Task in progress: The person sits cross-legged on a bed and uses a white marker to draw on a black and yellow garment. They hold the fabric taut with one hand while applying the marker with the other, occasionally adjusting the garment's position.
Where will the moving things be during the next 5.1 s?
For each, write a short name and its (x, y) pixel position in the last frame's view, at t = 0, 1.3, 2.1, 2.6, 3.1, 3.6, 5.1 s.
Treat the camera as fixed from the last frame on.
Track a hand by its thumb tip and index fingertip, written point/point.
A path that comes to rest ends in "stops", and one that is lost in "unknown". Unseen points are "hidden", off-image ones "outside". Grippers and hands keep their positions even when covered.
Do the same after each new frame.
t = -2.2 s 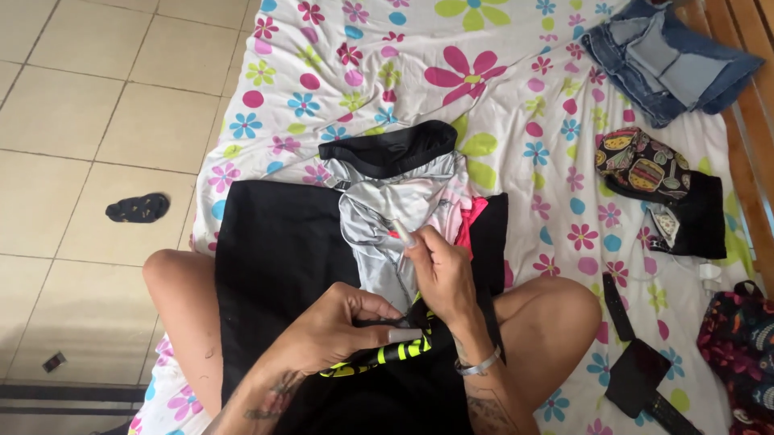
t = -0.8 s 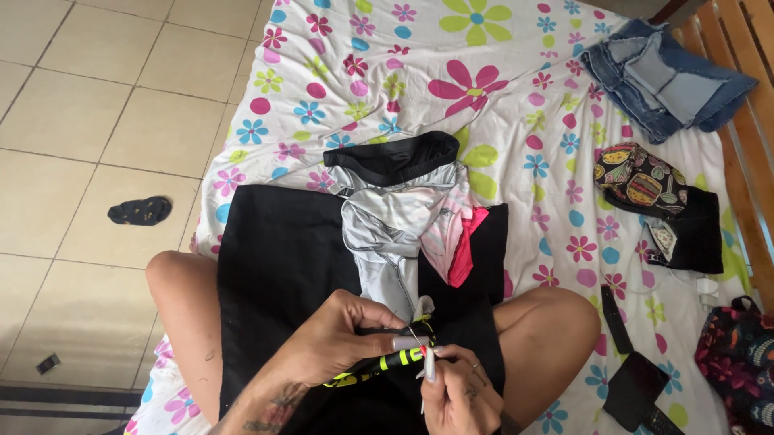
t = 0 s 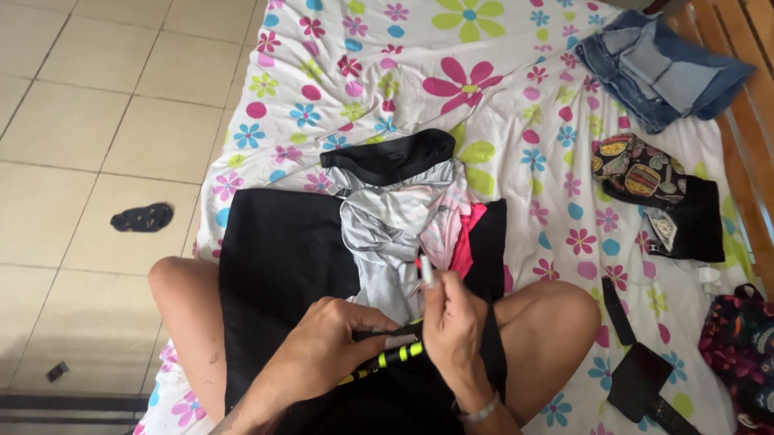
small red-handled seam ripper: (418, 262) (405, 234) (422, 334) (420, 334) (419, 333) (448, 278) (386, 240)
garment with black and neon yellow band: (389, 349) (386, 349) (379, 350) (380, 348) (381, 351) (390, 357) (379, 335)
left hand: (397, 342)/(401, 336) (394, 332)/(407, 329) (401, 326)/(410, 325) (397, 327)/(408, 323) (405, 330)/(410, 332) (410, 348)/(406, 349) (354, 294)/(376, 284)
right hand: (434, 280)/(429, 286) (421, 245)/(419, 253) (438, 348)/(434, 358) (436, 349)/(428, 351) (434, 348)/(427, 353) (456, 292)/(447, 280) (397, 250)/(389, 267)

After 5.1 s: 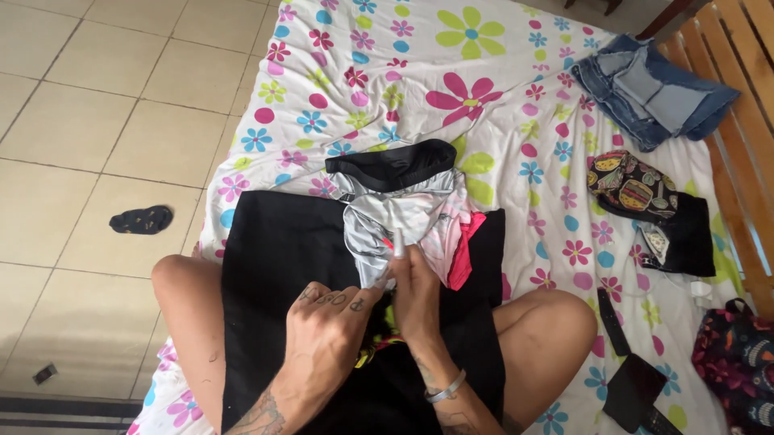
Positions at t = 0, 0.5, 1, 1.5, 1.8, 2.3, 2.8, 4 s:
small red-handled seam ripper: (389, 244) (475, 269) (483, 248) (450, 243) (483, 322) (428, 353) (429, 353) (429, 273)
garment with black and neon yellow band: (381, 336) (398, 328) (395, 340) (389, 352) (387, 350) (387, 355) (384, 359) (392, 353)
left hand: (360, 293)/(381, 285) (376, 305)/(391, 290) (402, 332)/(382, 342) (400, 335)/(407, 332) (397, 334)/(409, 340) (407, 338)/(420, 341) (414, 345)/(423, 350) (394, 355)/(395, 350)
right hand: (400, 254)/(392, 270) (486, 283)/(477, 283) (491, 261)/(482, 265) (459, 257)/(452, 268) (497, 336)/(474, 356) (441, 369)/(434, 373) (442, 365)/(435, 368) (441, 289)/(437, 290)

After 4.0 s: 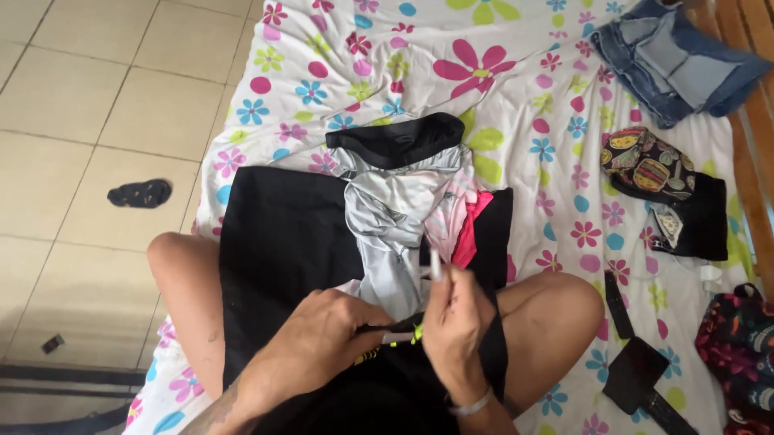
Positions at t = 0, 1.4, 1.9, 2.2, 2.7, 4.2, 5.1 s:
small red-handled seam ripper: (433, 256) (393, 233) (461, 321) (438, 325) (431, 325) (465, 222) (448, 225)
garment with black and neon yellow band: (393, 338) (390, 342) (379, 339) (378, 342) (377, 345) (390, 336) (407, 329)
left hand: (395, 341)/(396, 335) (404, 318)/(403, 332) (402, 318)/(395, 334) (403, 319)/(401, 334) (406, 323)/(396, 340) (382, 318)/(382, 326) (420, 328)/(400, 319)
right hand: (445, 273)/(441, 274) (409, 241)/(414, 257) (481, 321)/(479, 358) (456, 330)/(454, 364) (445, 333)/(434, 358) (468, 243)/(465, 246) (460, 245)/(456, 245)

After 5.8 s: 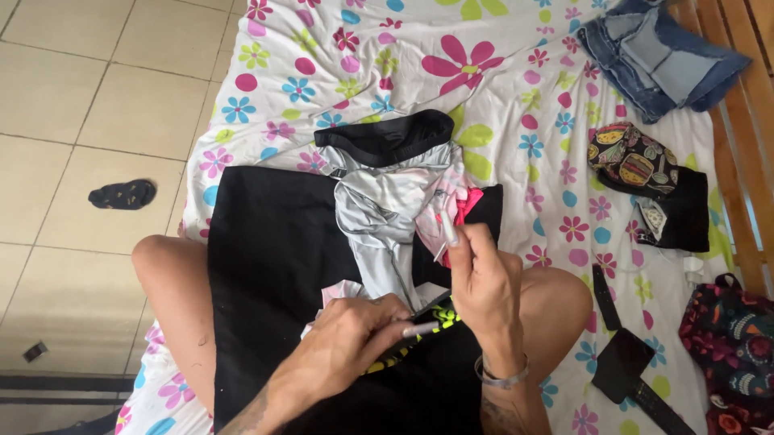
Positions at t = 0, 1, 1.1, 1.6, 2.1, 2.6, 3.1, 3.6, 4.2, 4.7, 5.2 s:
small red-handled seam ripper: (444, 217) (437, 327) (434, 337) (429, 346) (425, 342) (425, 342) (413, 334) (489, 276) (463, 226) (437, 224) (427, 215)
garment with black and neon yellow band: (409, 335) (386, 349) (386, 349) (385, 356) (384, 357) (384, 359) (385, 359) (378, 349) (390, 333) (408, 337) (390, 344)
left hand: (409, 327)/(402, 332) (414, 323)/(417, 342) (413, 326)/(421, 338) (408, 332)/(409, 347) (411, 334)/(404, 351) (418, 336)/(385, 360) (412, 337)/(387, 361) (385, 337)/(369, 346) (371, 321)/(371, 317) (416, 328)/(393, 320) (408, 326)/(403, 329)
right hand: (457, 238)/(456, 242) (454, 339)/(446, 353) (449, 351)/(441, 360) (445, 359)/(436, 369) (441, 361)/(437, 359) (441, 361)/(437, 356) (425, 348)/(413, 361) (496, 296)/(489, 294) (474, 239)/(474, 243) (451, 245)/(451, 251) (447, 236)/(442, 236)

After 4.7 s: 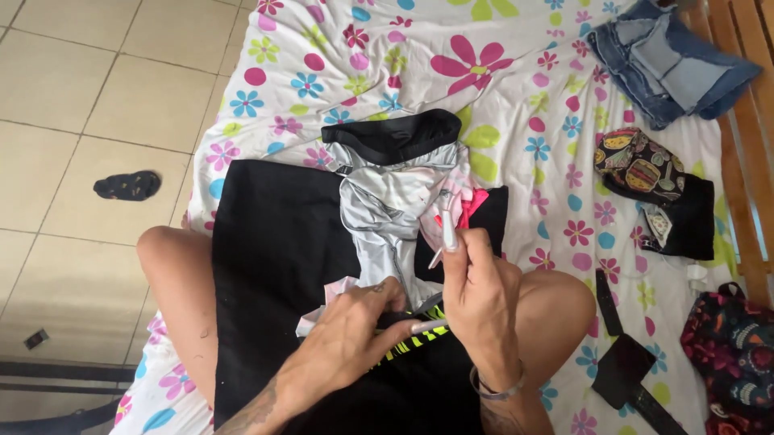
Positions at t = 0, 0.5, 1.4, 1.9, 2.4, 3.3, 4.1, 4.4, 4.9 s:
small red-handled seam ripper: (440, 221) (430, 213) (442, 349) (435, 350) (433, 349) (408, 335) (439, 253) (460, 228) (415, 215)
garment with black and neon yellow band: (409, 334) (391, 340) (385, 352) (381, 353) (381, 352) (384, 343) (381, 340) (388, 321) (396, 324)
left hand: (417, 325)/(394, 317) (409, 323)/(404, 326) (404, 338)/(422, 325) (388, 336)/(414, 327) (390, 336)/(413, 328) (382, 340)/(407, 342) (376, 331)/(380, 328) (365, 305)/(365, 304) (405, 307)/(393, 309)
right hand: (454, 243)/(454, 249) (450, 234)/(445, 234) (457, 365)/(445, 360) (451, 370)/(441, 361) (450, 367)/(443, 367) (422, 356)/(414, 357) (445, 274)/(445, 267) (464, 243)/(468, 244) (431, 226)/(433, 247)

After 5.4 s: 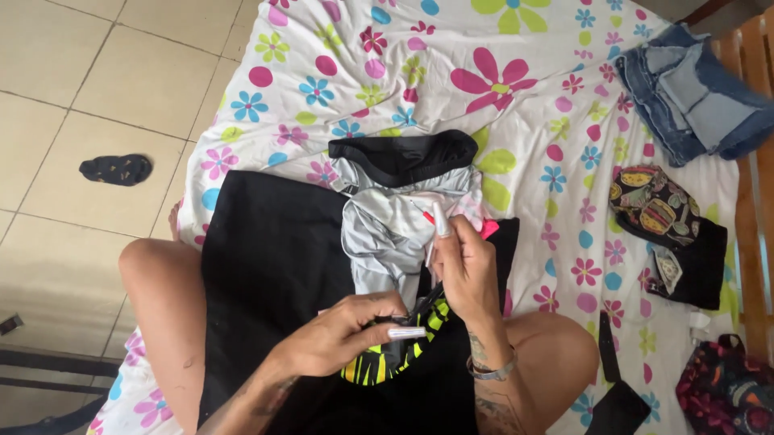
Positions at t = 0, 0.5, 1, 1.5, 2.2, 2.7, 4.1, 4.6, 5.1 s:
small red-handled seam ripper: (429, 217) (446, 305) (438, 332) (443, 353) (425, 326) (416, 326) (424, 351) (409, 328) (479, 291)
garment with black and neon yellow band: (393, 350) (383, 310) (383, 317) (383, 322) (378, 320) (382, 328) (371, 342) (369, 328) (372, 320)
left hand: (402, 329)/(401, 339) (390, 291)/(395, 295) (382, 294)/(398, 298) (383, 291)/(394, 310) (381, 290)/(376, 314) (388, 296)/(399, 315) (385, 325)/(393, 331) (382, 322)/(387, 342) (363, 319)/(361, 330)
right hand: (443, 229)/(443, 254) (465, 304)/(448, 305) (454, 342)/(439, 345) (503, 252)/(499, 263) (492, 238)/(493, 239) (430, 333)/(421, 345) (451, 337)/(448, 354) (422, 337)/(411, 346) (479, 308)/(466, 317)

